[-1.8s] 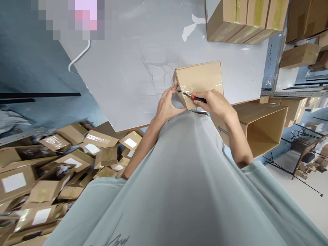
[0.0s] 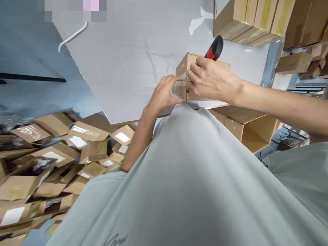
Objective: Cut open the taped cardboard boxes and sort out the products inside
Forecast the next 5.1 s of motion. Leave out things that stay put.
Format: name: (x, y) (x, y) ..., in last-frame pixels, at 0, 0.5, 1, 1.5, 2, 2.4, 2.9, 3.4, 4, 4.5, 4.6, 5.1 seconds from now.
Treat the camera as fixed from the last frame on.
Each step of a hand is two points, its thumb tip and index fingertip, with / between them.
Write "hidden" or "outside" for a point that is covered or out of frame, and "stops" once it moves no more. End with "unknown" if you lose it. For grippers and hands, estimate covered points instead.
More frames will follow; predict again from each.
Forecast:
red and black utility knife: (206, 61) (206, 66) (205, 65) (213, 41) (208, 57) (210, 58) (204, 56) (207, 62) (219, 71) (203, 99) stops
left hand: (188, 101)/(185, 82) (187, 100)/(186, 82) (188, 99)/(186, 82) (189, 101)/(186, 82) (188, 100)/(186, 82) (186, 100)/(185, 83) (185, 100)/(183, 83) (185, 99)/(183, 84) (187, 101)/(186, 85) (199, 103)/(190, 89) stops
right hand: (187, 85)/(191, 87) (196, 84)/(194, 93) (195, 85)/(195, 95) (192, 62)/(196, 81) (188, 76)/(195, 91) (190, 85)/(196, 88) (193, 80)/(195, 89) (194, 77)/(192, 82) (208, 75)/(202, 81) (199, 98)/(197, 101) stops

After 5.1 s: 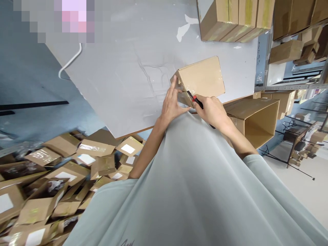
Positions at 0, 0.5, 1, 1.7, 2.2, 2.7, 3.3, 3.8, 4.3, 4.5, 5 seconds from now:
red and black utility knife: (199, 103) (199, 103) (199, 102) (195, 104) (195, 105) (217, 79) (212, 81) (214, 81) (202, 98) (201, 100) (195, 104)
left hand: (195, 105)/(185, 94) (195, 105)/(185, 93) (188, 72)/(182, 61) unknown
right hand: (195, 102)/(193, 105) (195, 102)/(193, 106) (192, 103)/(194, 104) (187, 106)/(188, 99) (195, 106)/(186, 101) (214, 81)/(212, 71) (212, 84)/(208, 75) (213, 85)/(211, 73) (201, 98)/(196, 103) (199, 99)/(194, 103) (191, 98)/(190, 100)

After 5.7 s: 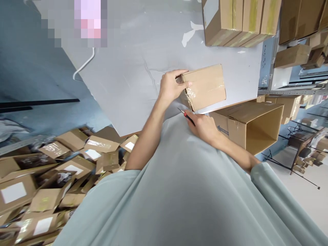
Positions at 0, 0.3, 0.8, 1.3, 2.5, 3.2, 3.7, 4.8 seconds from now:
red and black utility knife: (190, 120) (214, 96) (221, 88) (225, 92) (229, 97) (227, 96) (228, 92) (221, 89)
left hand: (192, 84)/(189, 71) (190, 90)/(182, 70) (187, 98)/(179, 83) (183, 97)/(178, 90) (196, 112)/(194, 99) (198, 114)/(182, 88) (221, 85)/(218, 79) (220, 83)/(217, 79)
right hand: (188, 119)/(184, 111) (210, 97)/(211, 88) (216, 90)/(216, 81) (220, 92)/(218, 91) (223, 91)/(227, 96) (221, 92)/(225, 98) (226, 91)/(221, 88) (223, 89)/(219, 87)

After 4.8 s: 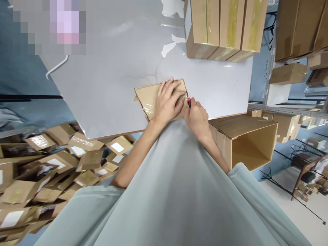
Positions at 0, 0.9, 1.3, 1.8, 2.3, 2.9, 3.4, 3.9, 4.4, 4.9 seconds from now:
small taped cardboard box: (161, 101) (162, 102) (163, 102) (165, 101) (166, 101) (163, 103) (146, 105) (170, 99) (162, 102) (162, 101)
red and black utility knife: (190, 105) (191, 107) (191, 108) (191, 108) (192, 112) (204, 106) (187, 103) (201, 99) (156, 105) (156, 105)
left hand: (186, 98)/(186, 93) (186, 99)/(186, 93) (186, 99)/(186, 93) (187, 102)/(185, 94) (186, 100)/(184, 93) (159, 103)/(142, 88) (111, 109)/(106, 99) (140, 100)/(142, 93) (146, 109)/(144, 96) (146, 110)/(145, 96)
right hand: (189, 105)/(190, 101) (192, 109)/(190, 107) (192, 110)/(191, 109) (193, 113)/(190, 111) (194, 114)/(190, 113) (200, 102)/(197, 104) (181, 98)/(181, 100) (194, 97)/(196, 98) (150, 107)/(159, 106) (151, 107)/(158, 104)

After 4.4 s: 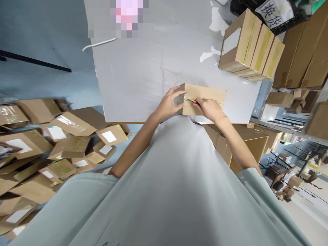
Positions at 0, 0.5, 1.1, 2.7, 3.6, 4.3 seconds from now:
small taped cardboard box: (202, 101) (202, 101) (203, 100) (194, 100) (198, 102) (198, 102)
red and black utility knife: (197, 103) (197, 103) (209, 103) (215, 108) (217, 106) (189, 115)
left hand: (187, 105)/(187, 93) (185, 105)/(187, 93) (182, 105)/(184, 92) (177, 95)/(173, 87) unknown
right hand: (194, 104)/(196, 104) (194, 103)/(196, 102) (205, 101)/(204, 102) (211, 103)/(211, 106) (212, 107)/(216, 100) (186, 117)/(183, 111)

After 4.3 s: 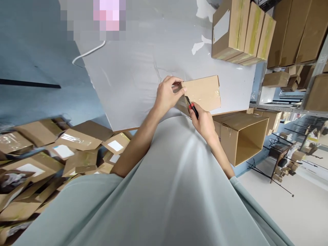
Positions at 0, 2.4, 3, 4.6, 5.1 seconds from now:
red and black utility knife: (193, 109) (194, 114) (194, 119) (219, 97) (219, 96)
left hand: (184, 90)/(184, 84) (189, 91)/(182, 89) (187, 91)/(185, 87) (218, 92)/(214, 90) (219, 94)/(215, 90)
right hand: (192, 110)/(187, 106) (198, 120)/(192, 115) (199, 126)/(196, 116) (220, 99)/(219, 92) (222, 100)/(218, 97)

